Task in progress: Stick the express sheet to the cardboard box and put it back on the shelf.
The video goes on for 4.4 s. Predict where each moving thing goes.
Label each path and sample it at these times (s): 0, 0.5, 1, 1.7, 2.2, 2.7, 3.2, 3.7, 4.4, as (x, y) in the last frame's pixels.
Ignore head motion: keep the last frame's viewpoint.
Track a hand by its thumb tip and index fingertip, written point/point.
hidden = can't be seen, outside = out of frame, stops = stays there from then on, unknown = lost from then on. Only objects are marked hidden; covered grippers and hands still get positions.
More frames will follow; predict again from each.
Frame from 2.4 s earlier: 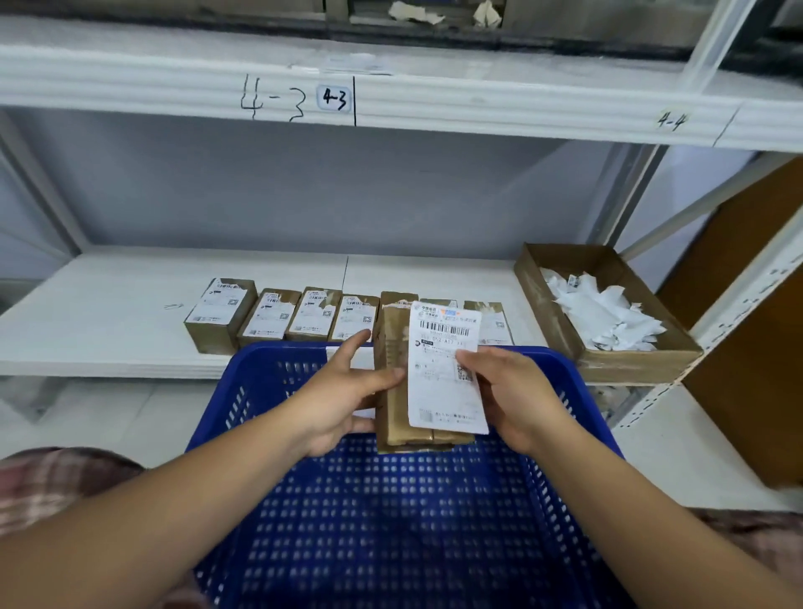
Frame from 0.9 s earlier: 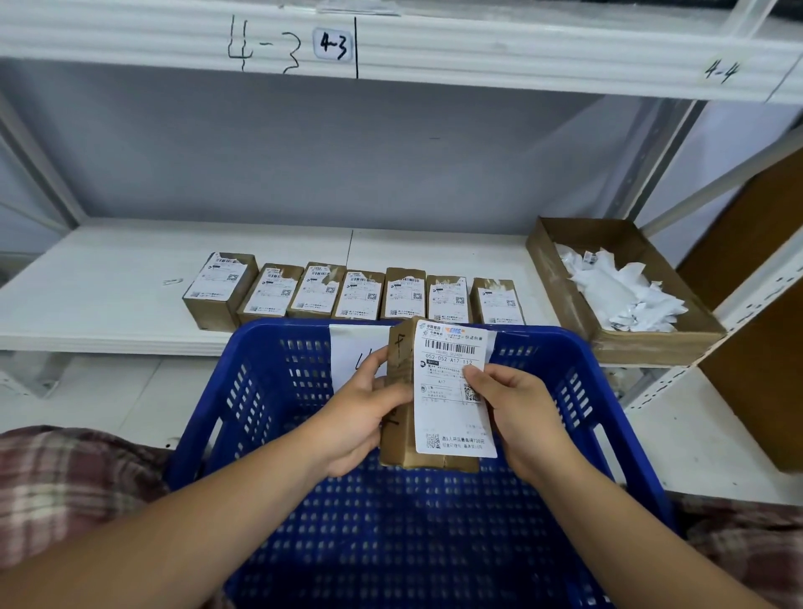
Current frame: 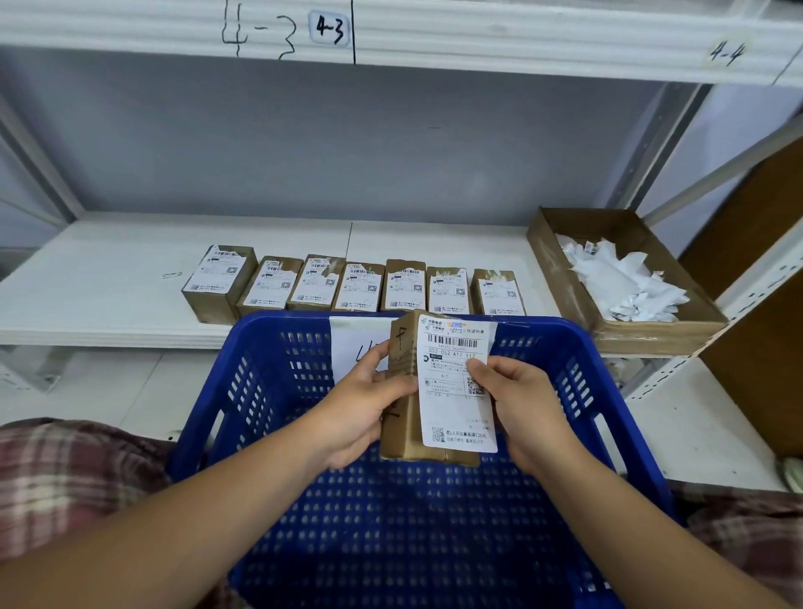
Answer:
white express sheet: (457, 384) (451, 386) (447, 388) (446, 386) (442, 380) (443, 401) (426, 425) (458, 387) (444, 367)
small brown cardboard box: (430, 389) (431, 391) (435, 391) (435, 391) (441, 386) (443, 408) (430, 430) (456, 399) (442, 381)
left hand: (421, 381)/(416, 342) (427, 381)/(417, 346) (421, 381)/(415, 346) (422, 383)/(418, 352) (413, 374)/(423, 347) (428, 392)/(423, 353) (392, 340)/(414, 358) (441, 421)/(440, 413) (428, 400)/(433, 404)
right hand: (467, 360)/(454, 363) (465, 361)/(452, 364) (455, 366)/(448, 360) (436, 381)/(471, 312) (444, 375)/(443, 358) (458, 359)/(449, 322) (431, 380)/(411, 371) (479, 346)/(479, 316) (455, 433)/(442, 347)

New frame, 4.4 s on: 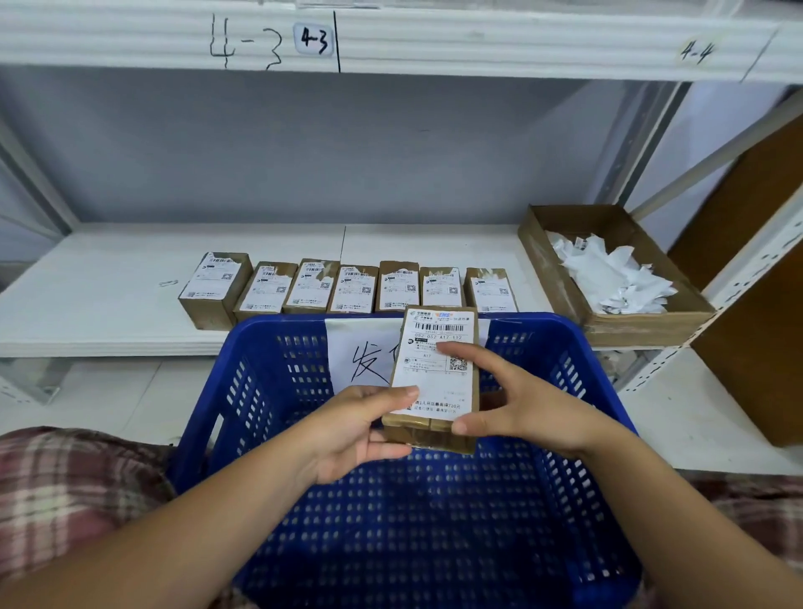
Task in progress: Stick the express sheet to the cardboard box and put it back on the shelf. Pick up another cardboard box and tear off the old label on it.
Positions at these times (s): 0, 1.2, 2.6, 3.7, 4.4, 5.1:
white express sheet: (435, 363) (451, 337) (523, 274) (528, 285) stops
small brown cardboard box: (434, 377) (453, 346) (525, 278) (525, 288) stops
small cardboard box with tape scuffs: (489, 291) (489, 291) (489, 291) (486, 289) (502, 258) (424, 340)
torn old white label: (493, 294) (493, 294) (493, 294) (487, 292) (500, 262) (423, 345)
left hand: (420, 394)/(427, 399) (438, 364)/(441, 369) (480, 294)/(487, 288) (482, 292)/(475, 293) (487, 271)/(479, 253) (411, 322)/(408, 266)
right hand: (447, 426)/(433, 343) (455, 379)/(476, 322) (550, 273)/(554, 274) (502, 287)/(508, 290) (516, 252)/(529, 249) (443, 334)/(446, 308)

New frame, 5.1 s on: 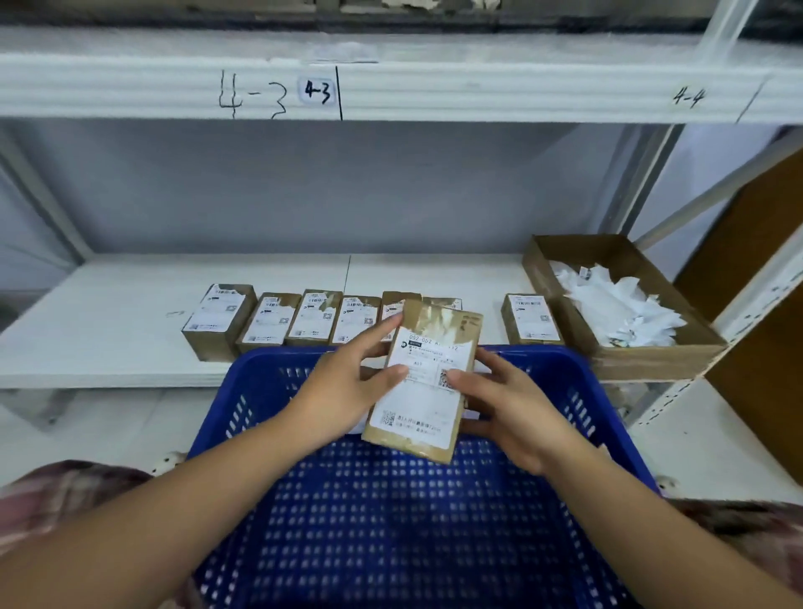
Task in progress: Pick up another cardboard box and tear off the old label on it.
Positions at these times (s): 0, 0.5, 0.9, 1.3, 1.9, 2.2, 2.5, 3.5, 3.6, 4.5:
small cardboard box with tape scuffs: (423, 380) (421, 403) (419, 401) (423, 411) (431, 440) (425, 445) (419, 442) (422, 460) (422, 462) (424, 436)
torn old white label: (422, 387) (419, 409) (417, 410) (420, 420) (425, 453) (417, 454) (411, 450) (414, 464) (414, 465) (421, 445)
left hand: (410, 363)/(406, 306) (409, 393)/(408, 351) (408, 393)/(407, 345) (414, 404)/(408, 361) (424, 415)/(434, 371) (426, 416)/(428, 364) (421, 414)/(426, 368) (422, 425)/(433, 379) (425, 426)/(436, 384) (437, 426)/(431, 388)
right hand: (443, 374)/(446, 346) (438, 399)/(440, 369) (439, 400)/(437, 369) (444, 413)/(440, 377) (423, 412)/(421, 396) (426, 416)/(417, 398) (423, 413)/(413, 398) (426, 419)/(415, 421) (427, 418)/(414, 421) (438, 396)/(419, 399)

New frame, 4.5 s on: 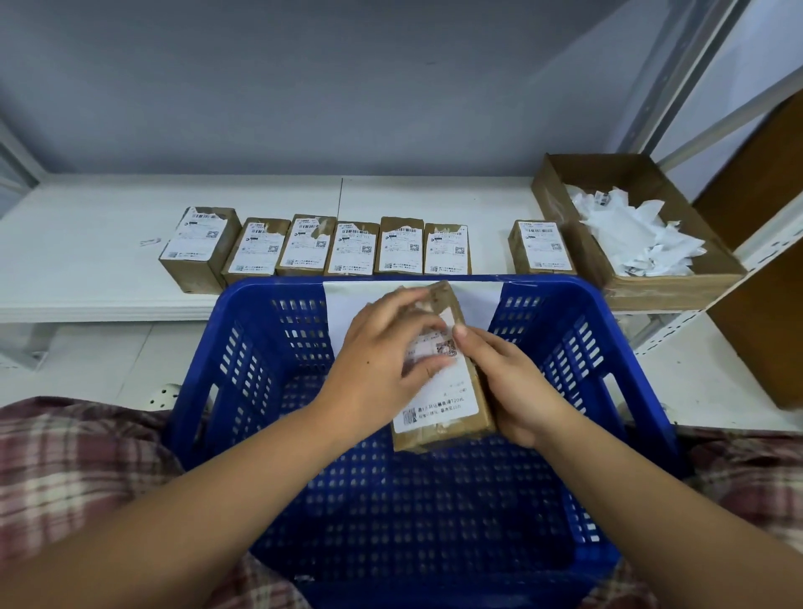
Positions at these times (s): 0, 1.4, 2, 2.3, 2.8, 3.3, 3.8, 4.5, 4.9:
small cardboard box with tape scuffs: (439, 369) (460, 349) (452, 335) (448, 341) (448, 347) (448, 334) (449, 346) (488, 314) (484, 325)
torn old white label: (437, 378) (446, 349) (449, 345) (445, 350) (445, 357) (445, 344) (444, 356) (485, 317) (482, 326)
left hand: (454, 358)/(446, 318) (456, 385)/(448, 333) (440, 331)/(410, 261) (434, 329)/(417, 263) (441, 336)/(421, 291) (442, 327)/(421, 253) (440, 337)/(421, 291) (444, 361)/(456, 296) (440, 368)/(435, 341)
right hand: (454, 327)/(430, 330) (470, 313)/(471, 311) (477, 311)/(463, 303) (475, 319)/(465, 306) (480, 329)/(468, 316) (482, 316)/(472, 304) (479, 329)/(472, 312) (522, 279)/(490, 282) (515, 287)/(487, 298)

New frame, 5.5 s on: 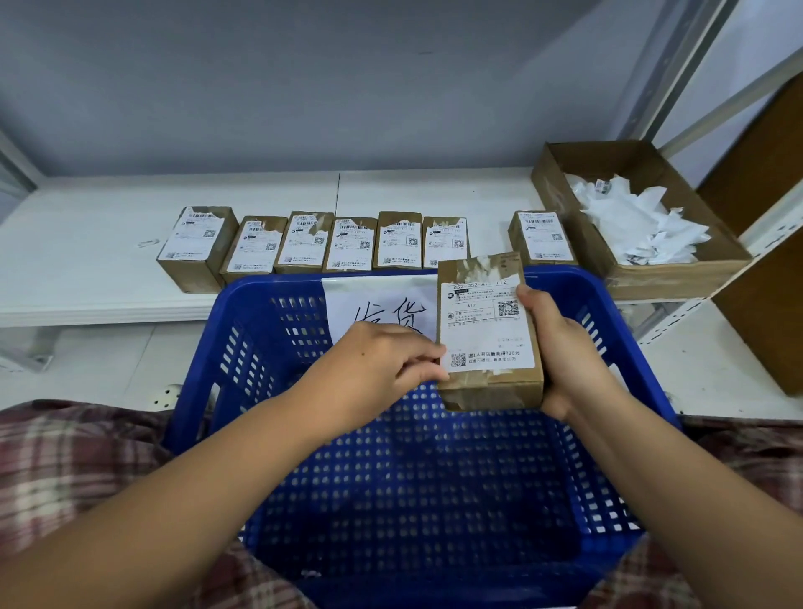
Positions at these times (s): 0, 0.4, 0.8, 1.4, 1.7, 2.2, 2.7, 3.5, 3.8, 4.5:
small cardboard box with tape scuffs: (488, 330) (483, 340) (480, 340) (478, 350) (485, 343) (481, 346) (482, 343) (478, 347) (476, 350) (420, 296)
torn old white label: (486, 325) (478, 333) (476, 329) (475, 339) (482, 332) (476, 337) (480, 331) (474, 335) (474, 334) (420, 282)
left hand: (447, 370)/(442, 353) (442, 371)/(429, 375) (443, 368)/(437, 357) (442, 367)/(435, 367) (446, 363)/(440, 363) (443, 378)/(436, 379) (418, 371)/(423, 375) (448, 370)/(443, 372) (453, 365)/(454, 363) (403, 316)/(399, 321)
right hand: (513, 286)/(486, 309) (504, 294)/(481, 319) (500, 291)/(474, 317) (494, 302)/(473, 330) (501, 295)/(479, 322) (498, 298)/(478, 326) (505, 298)/(481, 322) (493, 299)/(470, 324) (493, 299)/(467, 324) (439, 338)/(436, 318)

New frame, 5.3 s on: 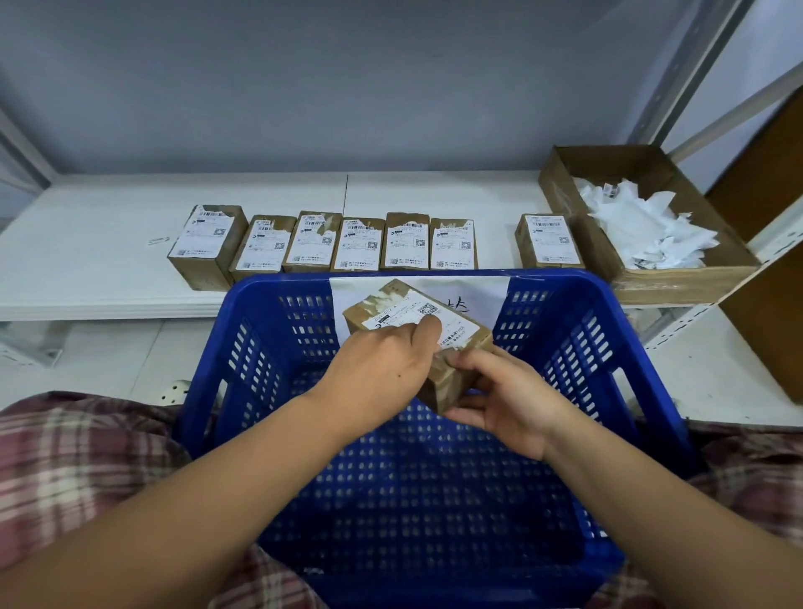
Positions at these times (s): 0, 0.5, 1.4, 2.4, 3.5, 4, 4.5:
small cardboard box with tape scuffs: (420, 340) (424, 337) (414, 336) (409, 329) (424, 327) (426, 332) (426, 320)
torn old white label: (424, 319) (432, 315) (418, 313) (421, 306) (433, 301) (436, 319) (424, 310)
left hand: (407, 343)/(413, 342) (442, 333)/(436, 328) (439, 340)/(436, 342) (413, 303)/(416, 309) (437, 316)/(450, 302) (451, 359)/(440, 298) (439, 335)/(429, 330)
right hand: (443, 359)/(435, 347) (444, 362)/(443, 341) (441, 352)/(433, 346) (432, 355)/(442, 332) (455, 334)/(437, 337) (449, 344)/(448, 353) (449, 344)/(450, 344)

